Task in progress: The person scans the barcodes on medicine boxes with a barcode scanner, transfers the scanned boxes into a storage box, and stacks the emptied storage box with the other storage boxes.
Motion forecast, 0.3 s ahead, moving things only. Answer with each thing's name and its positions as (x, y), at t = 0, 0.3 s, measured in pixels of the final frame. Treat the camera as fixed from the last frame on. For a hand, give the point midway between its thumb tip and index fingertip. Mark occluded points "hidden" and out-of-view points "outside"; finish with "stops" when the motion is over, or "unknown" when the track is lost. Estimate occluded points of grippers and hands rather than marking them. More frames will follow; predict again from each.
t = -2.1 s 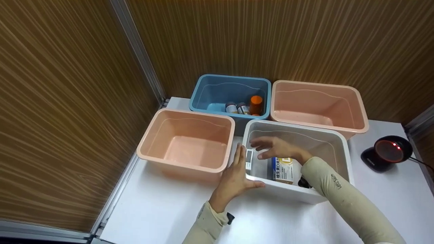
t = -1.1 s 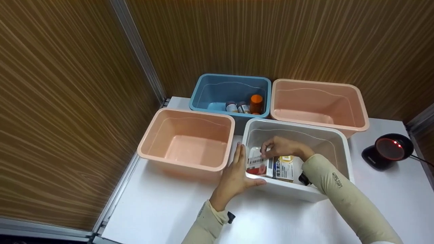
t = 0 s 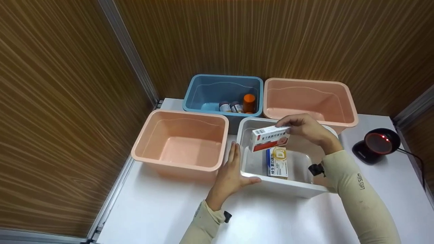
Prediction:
red and white medicine box: (270, 138) (277, 126)
right hand: (286, 127) (294, 118)

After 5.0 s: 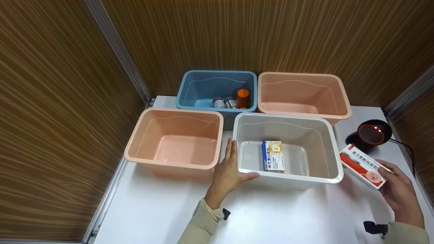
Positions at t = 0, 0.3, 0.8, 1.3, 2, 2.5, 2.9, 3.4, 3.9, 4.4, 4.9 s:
red and white medicine box: (363, 167) (365, 170) (374, 141) (360, 102) (340, 84) (336, 86) (298, 106) stops
right hand: (381, 162) (382, 163) (392, 139) (379, 99) (354, 81) (346, 83) (343, 84) (326, 81) (276, 121) (271, 144) (269, 149)

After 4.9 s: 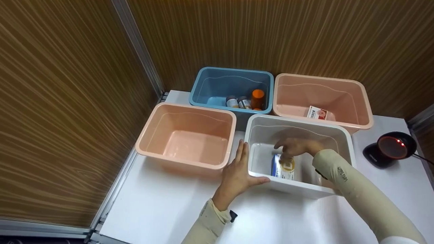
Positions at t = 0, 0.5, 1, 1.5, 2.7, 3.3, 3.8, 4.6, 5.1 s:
blue, white and yellow vitamin D box: (283, 167) (278, 156) (286, 141) (305, 136) (384, 133) (397, 163) (385, 173) (403, 156) (395, 115)
right hand: (281, 153) (287, 145) (303, 132) (322, 123) (407, 132) (419, 162) (404, 171) (426, 155) (417, 116)

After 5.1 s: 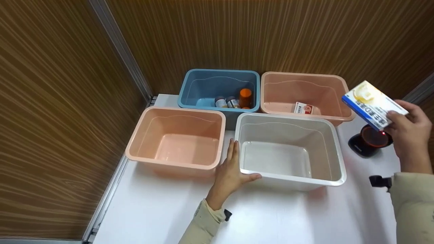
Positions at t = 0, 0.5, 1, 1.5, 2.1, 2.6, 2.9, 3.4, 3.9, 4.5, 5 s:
blue, white and yellow vitamin D box: (374, 106) (349, 90) (345, 91) (344, 95) (324, 109) stops
left hand: (252, 155) (251, 156) (252, 155) (252, 156) (251, 155) (251, 155) (251, 153) (256, 137) (247, 133) stops
right hand: (393, 105) (365, 86) (353, 89) (349, 94) (346, 95) (350, 102) (345, 120) (329, 145) (334, 144) stops

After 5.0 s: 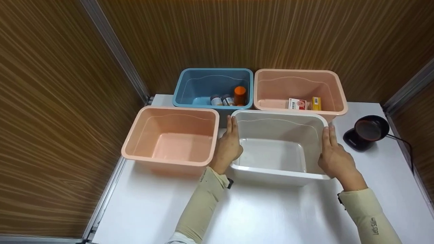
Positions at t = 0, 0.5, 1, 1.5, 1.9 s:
right hand: (328, 138) (328, 139) (328, 140) (336, 141) (344, 136)

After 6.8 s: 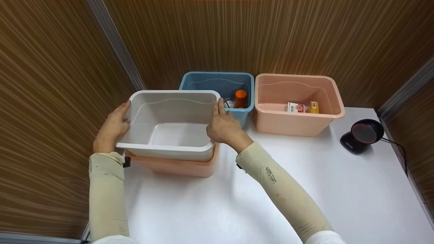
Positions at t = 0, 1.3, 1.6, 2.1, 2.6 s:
white plastic storage box: (171, 125) (174, 131) (175, 132) stops
left hand: (133, 109) (139, 117) stops
right hand: (217, 111) (215, 122) (217, 124) stops

